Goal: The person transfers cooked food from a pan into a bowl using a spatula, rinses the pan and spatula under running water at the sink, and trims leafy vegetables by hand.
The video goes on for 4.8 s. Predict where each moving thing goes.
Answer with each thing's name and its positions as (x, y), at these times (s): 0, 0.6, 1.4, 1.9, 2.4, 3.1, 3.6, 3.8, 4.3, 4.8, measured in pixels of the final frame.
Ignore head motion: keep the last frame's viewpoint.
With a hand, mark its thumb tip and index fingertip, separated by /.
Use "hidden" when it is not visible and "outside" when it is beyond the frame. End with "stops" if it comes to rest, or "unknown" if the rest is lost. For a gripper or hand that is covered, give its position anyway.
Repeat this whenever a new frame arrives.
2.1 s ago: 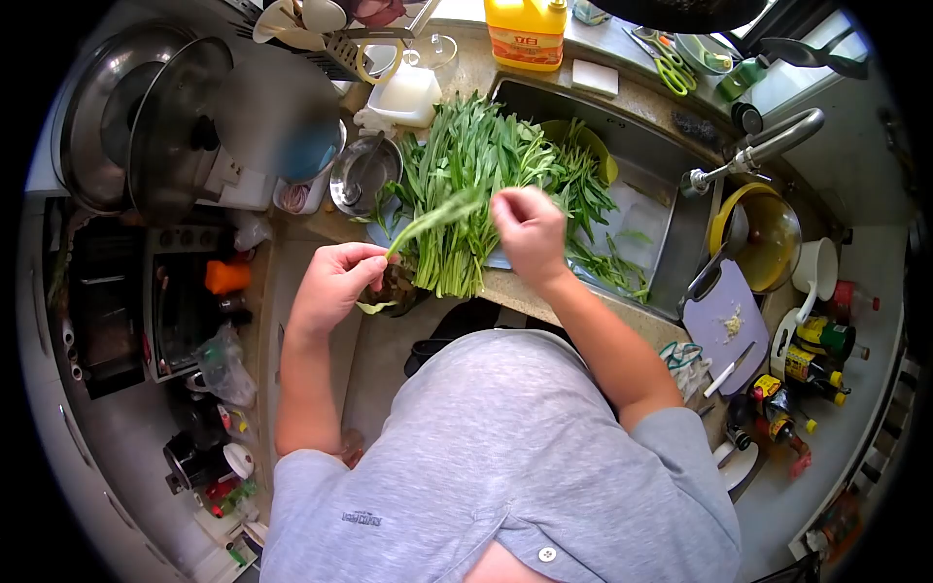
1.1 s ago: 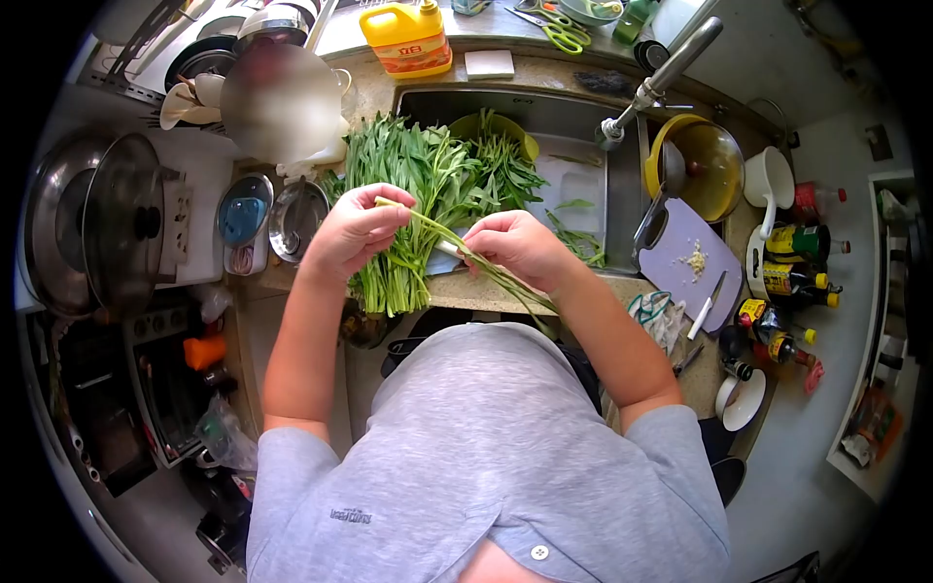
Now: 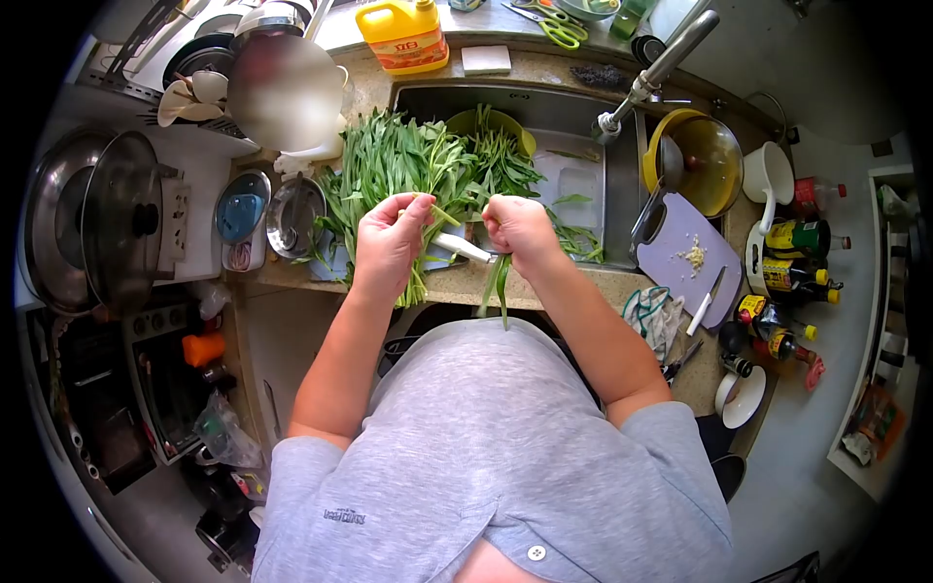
leafy green vegetable stalk: (496, 255) (480, 271) hidden hidden hidden hidden hidden hidden hidden hidden
leafy green vegetable stalk: hidden hidden hidden hidden (289, 218) (374, 218) (404, 179) (411, 184) (419, 179) (421, 176)
left hand: (424, 200)/(428, 198) (383, 229)/(390, 227) (374, 291)/(364, 295) (343, 285)/(350, 291) (372, 278)/(371, 274) (358, 190)/(374, 183) (370, 143)/(361, 160) (382, 140)/(374, 153) (372, 133)/(377, 138) (346, 129)/(359, 132)
right hand: (487, 208)/(487, 215) (454, 208)/(457, 217) (382, 275)/(375, 269) (365, 285)/(362, 282) (299, 210)/(293, 197) (332, 133)/(325, 142) (430, 210)/(424, 213) (434, 197)/(426, 206) (454, 199)/(449, 205) (481, 224)/(486, 229)

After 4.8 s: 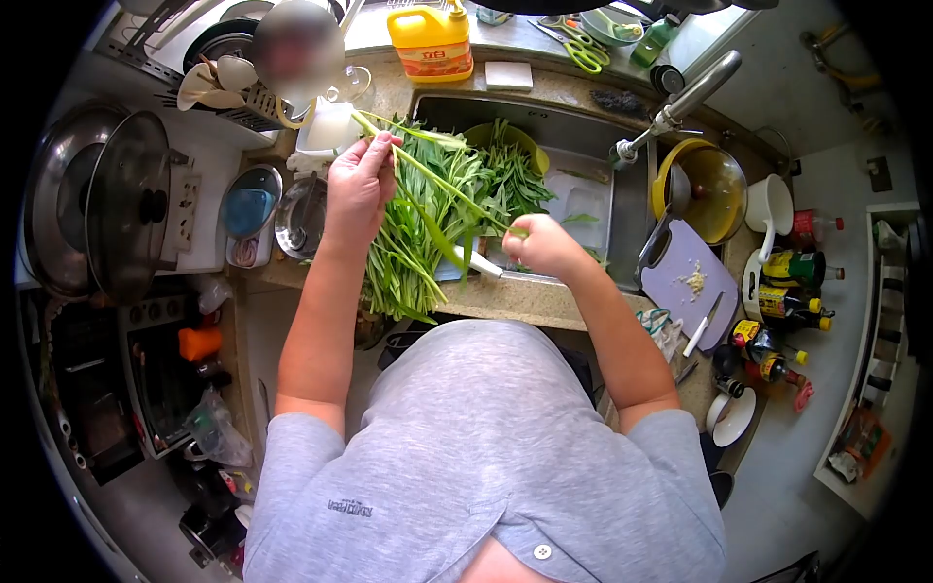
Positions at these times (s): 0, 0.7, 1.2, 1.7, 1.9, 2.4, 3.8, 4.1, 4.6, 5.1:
leafy green vegetable stalk: (449, 189) (477, 206) (484, 220) (495, 204) (492, 211) (516, 218) hidden hidden hidden hidden
leafy green vegetable stalk: hidden hidden hidden hidden hidden hidden (320, 196) (336, 202) (391, 211) (403, 204)
left hand: (380, 135)/(393, 140) (424, 157)/(435, 158) (443, 172)/(457, 176) (441, 170)/(450, 173) (458, 178)/(462, 186) (396, 161)/(401, 170) (222, 146)/(235, 156) (258, 154)/(264, 173) (319, 149)/(324, 157) (322, 154)/(330, 167)
right hand: (501, 241)/(505, 246) (493, 215)/(494, 232) (485, 208)/(485, 221) (495, 190)/(494, 203) (485, 193)/(481, 201) (497, 181)/(501, 188) (421, 199)/(416, 193) (427, 190)/(425, 180) (418, 221)/(414, 228) (452, 226)/(452, 234)

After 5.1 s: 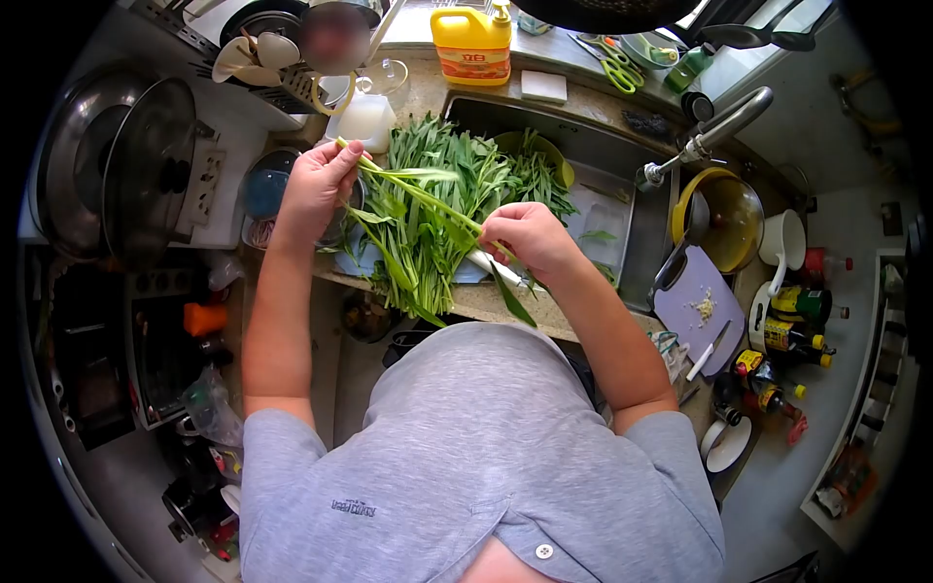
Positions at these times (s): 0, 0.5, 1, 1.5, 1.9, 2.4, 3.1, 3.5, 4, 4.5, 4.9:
leafy green vegetable stalk: (437, 204) (442, 218) (449, 227) (461, 236) (488, 241) (522, 253) hidden hidden hidden hidden hidden
leafy green vegetable stalk: hidden hidden hidden hidden hidden hidden hidden hidden (357, 212) (423, 223) (433, 223)
left hand: (360, 144)/(367, 158) (386, 154)/(395, 169) (406, 173)/(421, 185) (409, 176)/(420, 188) (447, 189)/(448, 200) (319, 186)/(321, 211) (400, 285)/(387, 283) (390, 273)/(388, 276) (285, 240)/(284, 236) (363, 157)/(379, 159) (384, 156)/(397, 170)
right hand: (484, 231)/(483, 239) (460, 220)/(455, 228) (474, 196)/(470, 204) (482, 201)/(480, 209) (464, 201)/(451, 216) (528, 164)/(528, 175) (417, 261)/(408, 250) (410, 289)/(400, 276) (351, 209)/(346, 199) (410, 217)/(405, 235) (447, 224)/(442, 226)

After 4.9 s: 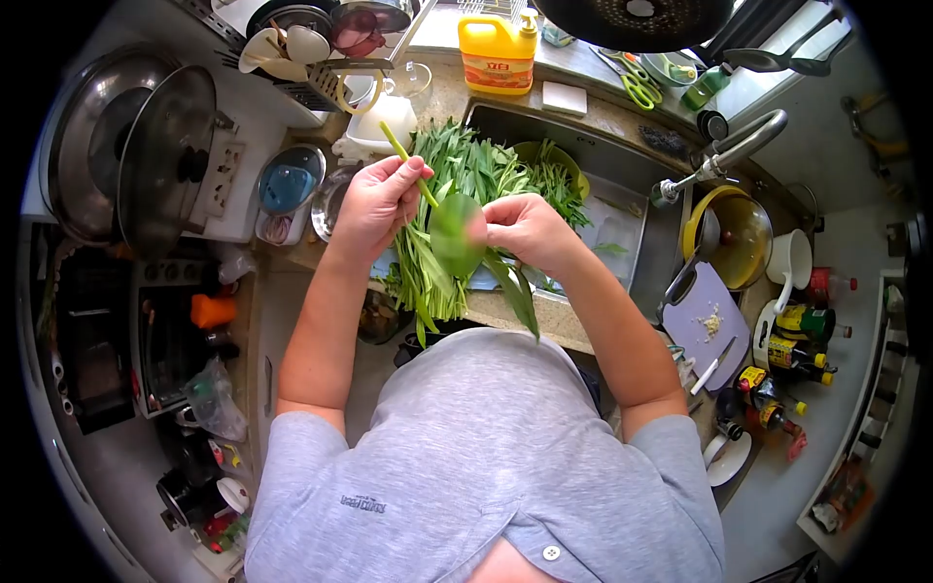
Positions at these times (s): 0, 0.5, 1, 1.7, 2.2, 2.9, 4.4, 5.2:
leafy green vegetable stalk: (459, 229) (476, 203) (481, 231) (495, 234) (509, 246) (491, 262) hidden hidden
leafy green vegetable stalk: hidden hidden hidden hidden hidden hidden (408, 175) (435, 188)
left hand: (414, 160)/(426, 174) (417, 164)/(418, 178) (441, 174)/(447, 185) (447, 181)/(451, 185) (450, 192)/(455, 196) (373, 226)/(384, 226) (406, 291)/(394, 299) (422, 163)/(425, 173)
right hand: (473, 231)/(467, 233) (497, 207)/(493, 217) (482, 217)/(472, 227) (486, 208)/(479, 220) (498, 202)/(492, 213) (489, 187)/(487, 199) (426, 175)/(414, 148) (472, 235)/(472, 231)

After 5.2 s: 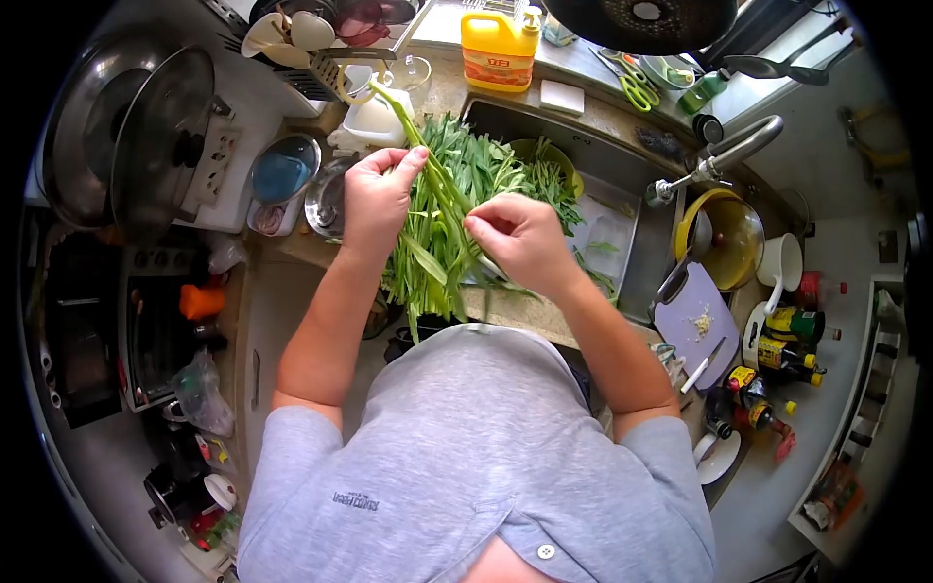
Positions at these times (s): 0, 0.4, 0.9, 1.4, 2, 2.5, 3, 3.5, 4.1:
leafy green vegetable stalk: (437, 178) (451, 189) (461, 212) (464, 213) (485, 217) (465, 203) (494, 239) (512, 230) (509, 247)
left hand: (425, 152)/(427, 163) (416, 145)/(417, 149) (414, 150)/(423, 151) (421, 152)/(424, 162) (443, 169)/(439, 174) (379, 142)/(396, 144) (473, 179)/(471, 182) (463, 169)/(469, 177) (483, 200)/(490, 187)
right hand: (473, 226)/(473, 222) (479, 223)/(476, 221) (480, 236)/(475, 242) (509, 193)/(506, 198) (484, 221)/(480, 229) (569, 258)/(575, 258) (483, 212)/(479, 224) (506, 204)/(500, 215) (490, 203)/(485, 210)

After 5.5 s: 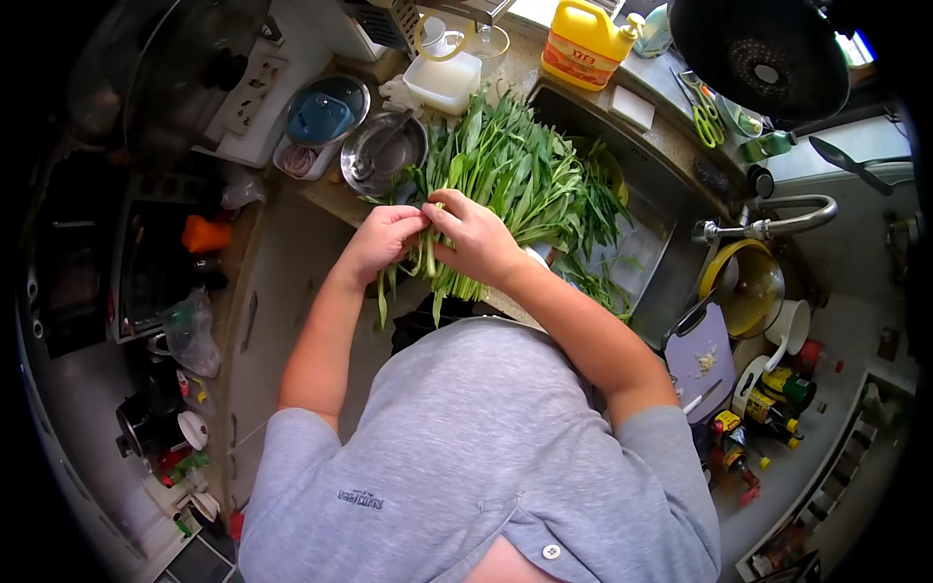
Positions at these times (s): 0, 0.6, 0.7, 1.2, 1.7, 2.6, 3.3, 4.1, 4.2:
leafy green vegetable stalk: (433, 226) (594, 87) (600, 115) (541, 197) (529, 204) (539, 204) (559, 226) (570, 239) (568, 240)
left hand: (423, 217)/(431, 227) (452, 227)/(426, 243) (438, 209)/(419, 226) (554, 159)/(556, 175) (518, 133)/(515, 150) (505, 125)/(504, 134) (515, 148)/(522, 152) (546, 188)/(546, 195) (547, 193)/(546, 200)
right hand: (432, 241)/(427, 211) (665, 75)/(639, 65) (689, 73)/(654, 68) (568, 115)/(527, 133) (547, 219)/(538, 221) (552, 197)/(540, 204) (560, 198)/(546, 210) (560, 201)/(549, 215) (557, 208)/(547, 220)

